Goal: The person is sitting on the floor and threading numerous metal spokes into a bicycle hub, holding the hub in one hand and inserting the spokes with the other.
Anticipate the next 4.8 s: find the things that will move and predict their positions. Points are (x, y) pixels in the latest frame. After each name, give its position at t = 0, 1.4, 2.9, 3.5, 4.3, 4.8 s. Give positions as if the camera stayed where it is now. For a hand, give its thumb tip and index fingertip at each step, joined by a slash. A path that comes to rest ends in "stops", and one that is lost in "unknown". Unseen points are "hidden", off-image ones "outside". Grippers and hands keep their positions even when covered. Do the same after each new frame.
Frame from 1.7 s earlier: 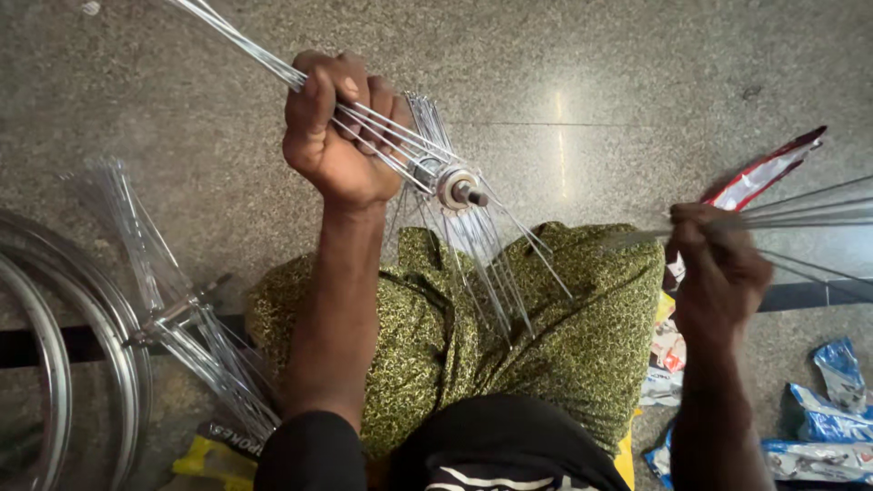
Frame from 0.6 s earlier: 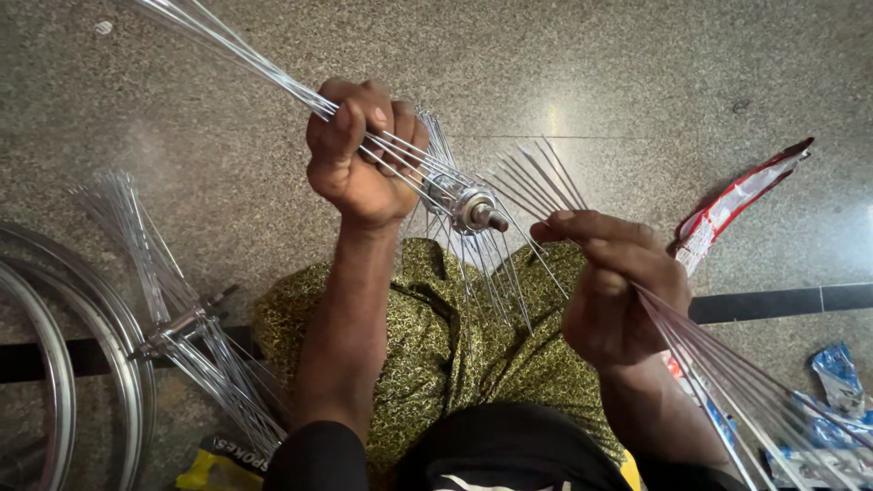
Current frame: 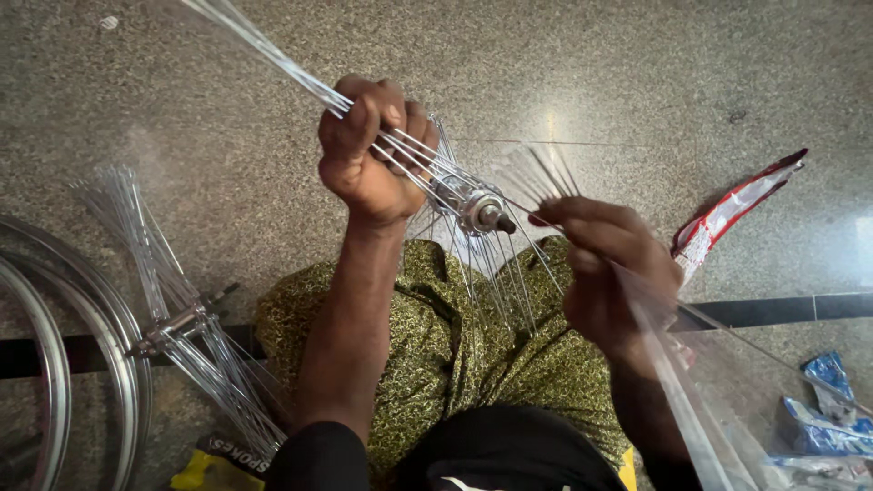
bicycle hub threaded with spokes: (473, 207) (465, 194) (459, 185) (458, 182) (472, 166) (467, 168)
bunch of metal spokes: (621, 280) (489, 159) (672, 212) (536, 169) (692, 194) (528, 166)
left hand: (359, 103)/(383, 122) (349, 63)/(388, 90) (332, 60)/(372, 96) (335, 58)/(376, 95) (332, 68)/(374, 96) (329, 71)/(371, 99)
right hand: (558, 242)/(560, 221) (510, 170)/(521, 168) (642, 204)/(597, 196) (556, 181)/(547, 178) (671, 192)/(647, 168) (551, 169)/(556, 172)

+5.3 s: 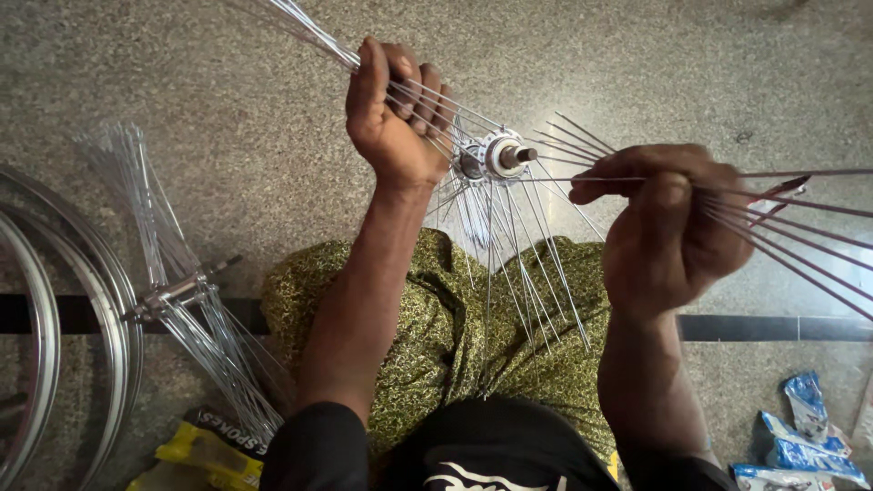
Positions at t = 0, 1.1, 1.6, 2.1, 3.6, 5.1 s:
bunch of metal spokes: (707, 202) (690, 220) (696, 198) (696, 223) (714, 201) (699, 199)
left hand: (357, 54)/(396, 85) (358, 55)/(398, 88) (359, 61)/(398, 88) (359, 66)/(398, 90) (370, 72)/(406, 97) (393, 85)/(419, 109)
right hand: (668, 185)/(647, 160) (669, 213)/(645, 194) (677, 193)/(655, 181) (633, 209)/(609, 195) (706, 204)/(672, 189) (795, 217)/(752, 191)

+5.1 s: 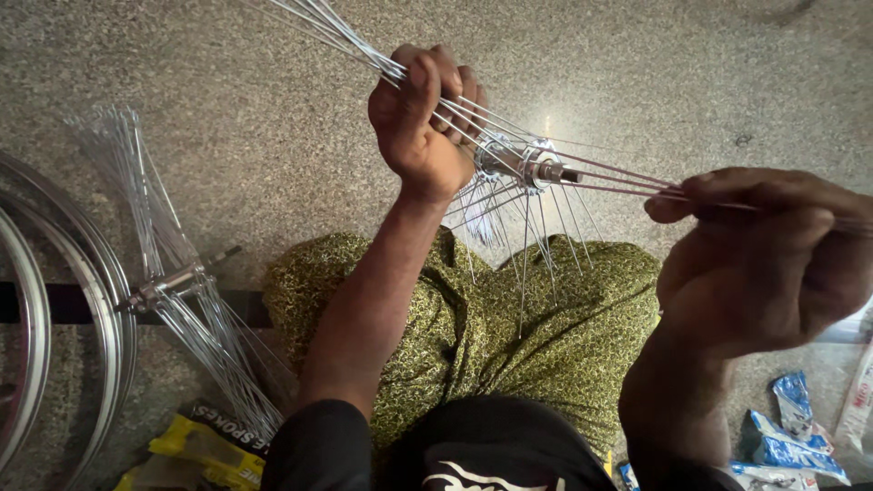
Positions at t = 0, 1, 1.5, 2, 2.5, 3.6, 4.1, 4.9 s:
bicycle hub threaded with spokes: (518, 161) (513, 152) (516, 150) (517, 150) (484, 143) (547, 234) (580, 297) (623, 312)
bunch of metal spokes: (723, 199) (730, 168) (710, 170) (690, 169) hidden hidden hidden hidden
left hand: (417, 72)/(440, 98) (426, 82)/(455, 100) (434, 82)/(465, 100) (428, 75)/(458, 87) (382, 45)/(420, 57) (530, 119)/(533, 154) (643, 210)/(622, 233) (696, 277)/(668, 285)
right hand: (822, 220)/(777, 193) (830, 169)/(767, 169) (782, 165)/(741, 163) (617, 207)/(607, 195) (728, 171)/(717, 171) (610, 156)/(580, 144) (587, 147)/(572, 149) (709, 150)/(708, 150)

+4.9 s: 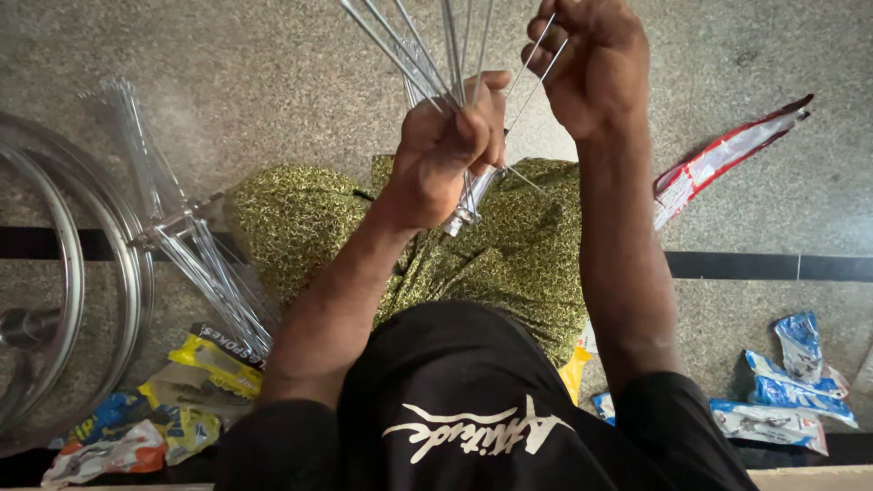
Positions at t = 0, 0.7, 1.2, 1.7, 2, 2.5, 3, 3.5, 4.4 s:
bicycle hub threaded with spokes: (471, 198) (462, 168) (451, 144) (445, 140) (448, 138) (440, 140) (470, 142) (511, 144) (548, 101)
left hand: (466, 122)/(491, 154) (458, 69)/(426, 11) (428, 29)/outside (461, 34)/outside (427, 14)/(447, 18) (455, 16)/(467, 27) outside/(502, 9) outside (495, 101)/(481, 112)
right hand: (575, 3)/(572, 2) (529, 73)/(519, 42) (467, 148)/(468, 130) (522, 130)/(514, 115) (524, 136)/(513, 86) (499, 140)/(501, 130) (548, 47)/(565, 59) (509, 141)/(566, 29) (662, 24)/(654, 5)

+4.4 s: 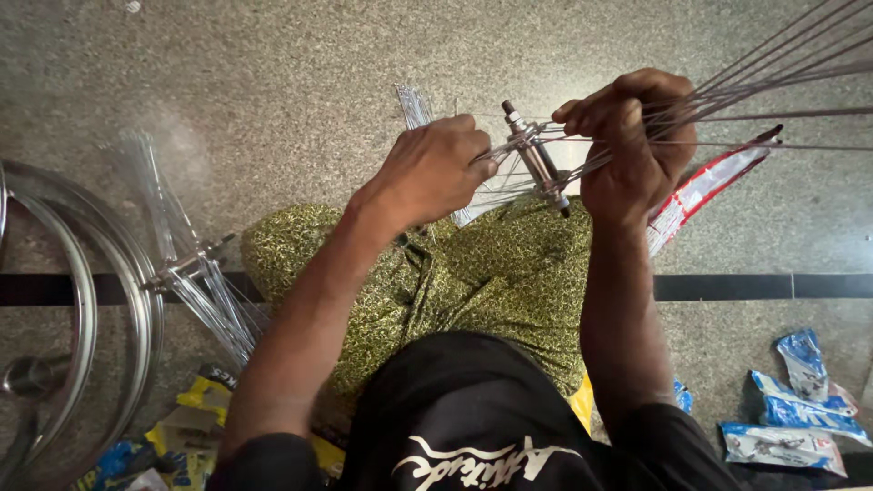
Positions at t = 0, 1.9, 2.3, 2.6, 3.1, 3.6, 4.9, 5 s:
bicycle hub threaded with spokes: (535, 158) hidden (168, 244) (193, 251) stops
right hand: (631, 105)/(624, 89) (301, 143)/(177, 163) (196, 346)/(202, 349) (222, 351)/(227, 348) (273, 386)/(278, 375) (629, 272)/(628, 258) (588, 247)/(597, 235) (595, 262)/(606, 247)

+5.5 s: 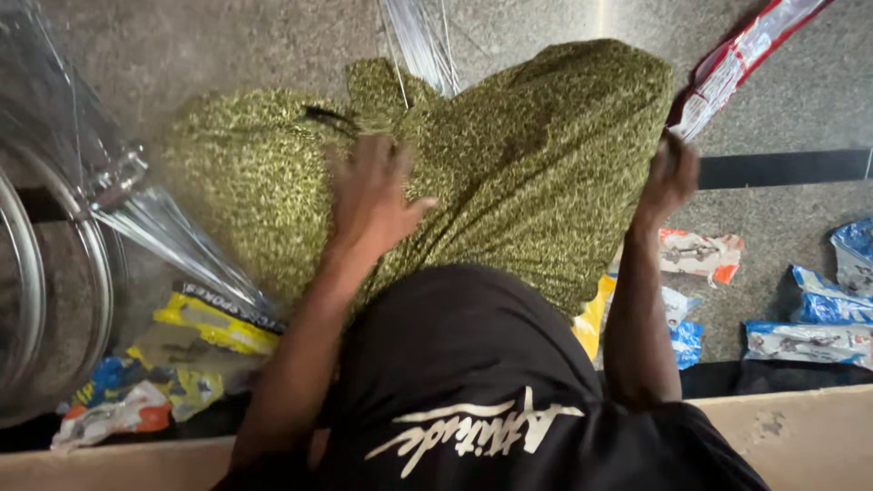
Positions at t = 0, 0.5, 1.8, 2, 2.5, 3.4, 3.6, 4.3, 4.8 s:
left hand: (424, 205)/(396, 154) (428, 232)/(416, 234) (196, 164)/(212, 155) (201, 176)/(208, 166) outside outside outside outside outside
right hand: (658, 155)/(666, 143) (392, 176)/(395, 161) (410, 59)/(420, 51) outside outside outside outside outside (440, 22)/(434, 44)

